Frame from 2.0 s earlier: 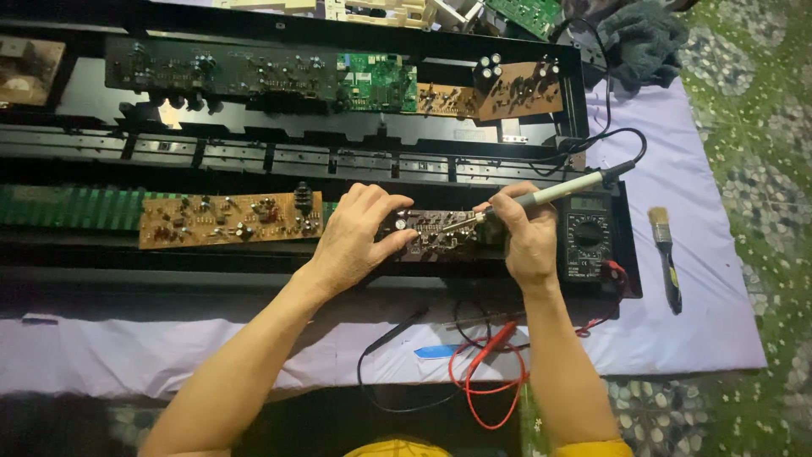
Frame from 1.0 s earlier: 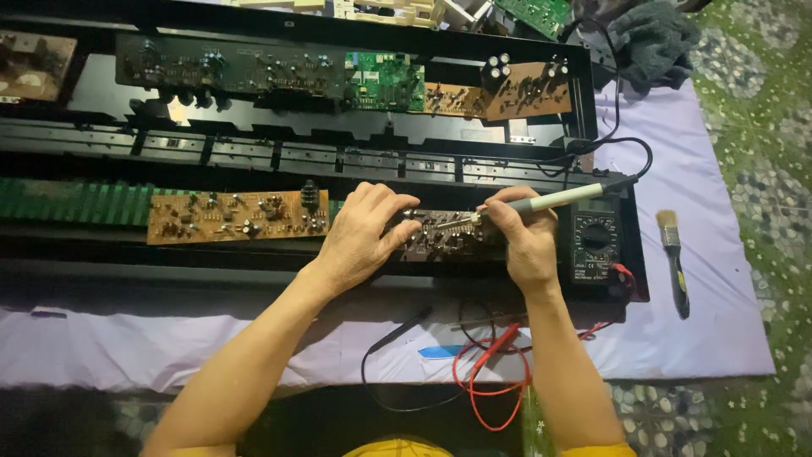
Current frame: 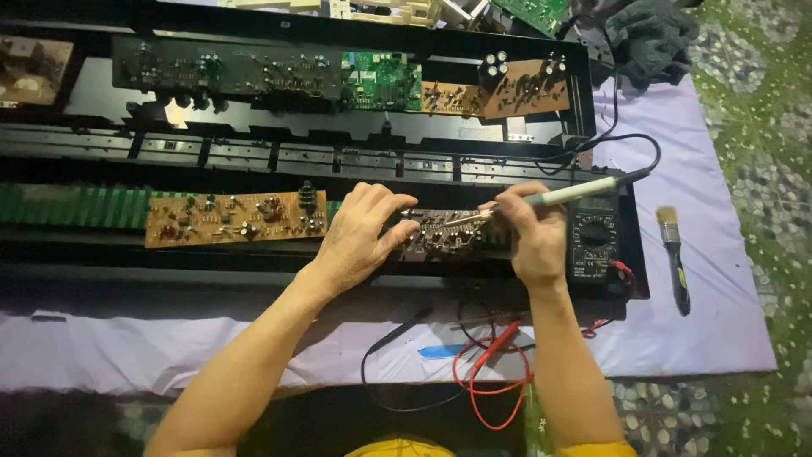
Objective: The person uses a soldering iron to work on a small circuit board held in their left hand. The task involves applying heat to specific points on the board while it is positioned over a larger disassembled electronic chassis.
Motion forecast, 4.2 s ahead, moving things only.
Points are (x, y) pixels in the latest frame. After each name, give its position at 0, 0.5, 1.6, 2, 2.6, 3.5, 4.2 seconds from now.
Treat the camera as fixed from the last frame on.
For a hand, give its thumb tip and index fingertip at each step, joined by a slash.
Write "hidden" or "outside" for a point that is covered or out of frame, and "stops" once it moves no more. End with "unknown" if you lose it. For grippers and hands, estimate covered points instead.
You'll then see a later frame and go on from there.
white and grey soldering iron: (551, 198) (570, 192) (578, 188) (575, 188) (574, 187) (565, 190) (559, 190)
right hand: (506, 193)/(505, 199) (530, 185)/(531, 197) (538, 184)/(537, 198) (535, 185)/(534, 200) (535, 186)/(532, 203) (526, 181)/(523, 193) (515, 182)/(513, 196)

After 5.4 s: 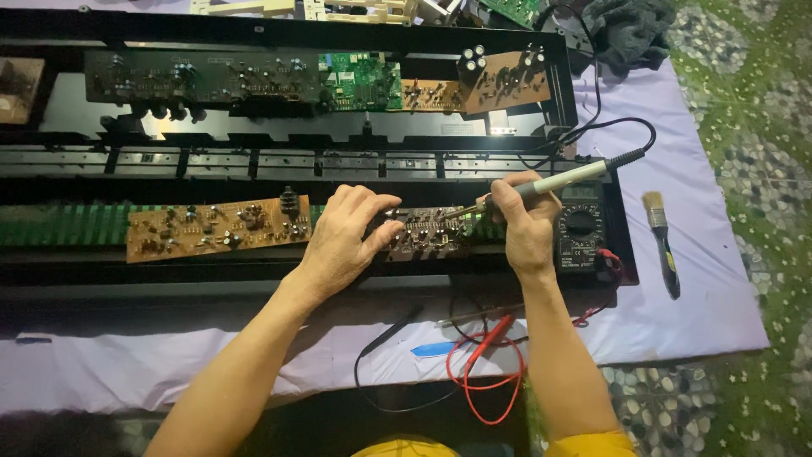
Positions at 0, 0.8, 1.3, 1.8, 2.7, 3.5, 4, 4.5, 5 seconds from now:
white and grey soldering iron: (543, 185) (551, 184) (550, 182) (549, 180) (553, 184) (545, 185) (537, 185) (521, 193) (512, 201)
left hand: (403, 223)/(399, 200) (409, 238)/(400, 201) (407, 239)/(402, 200) (408, 238)/(401, 200) (407, 239)/(400, 200) stops
right hand: (496, 183)/(496, 194) (505, 178)/(504, 191) (506, 174)/(505, 189) (506, 174)/(505, 191) (510, 178)/(509, 191) (500, 181)/(499, 192) (489, 186)/(489, 197) (472, 198)/(473, 198) (458, 210)/(461, 202)

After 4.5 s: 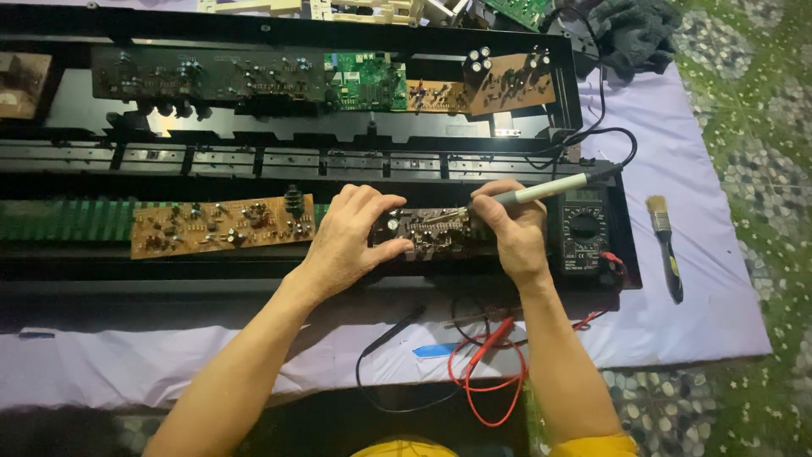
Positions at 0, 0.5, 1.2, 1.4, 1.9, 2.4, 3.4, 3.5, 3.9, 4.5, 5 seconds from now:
right hand: (476, 198)/(476, 198) (461, 211)/(464, 203) (465, 208)/(466, 204) (466, 206)/(466, 203) (467, 206)/(467, 203) (469, 207)/(469, 204) (465, 205)/(467, 202) (465, 206)/(467, 203) (465, 204)/(468, 203) (473, 202)/(476, 202) (474, 202)/(478, 203)

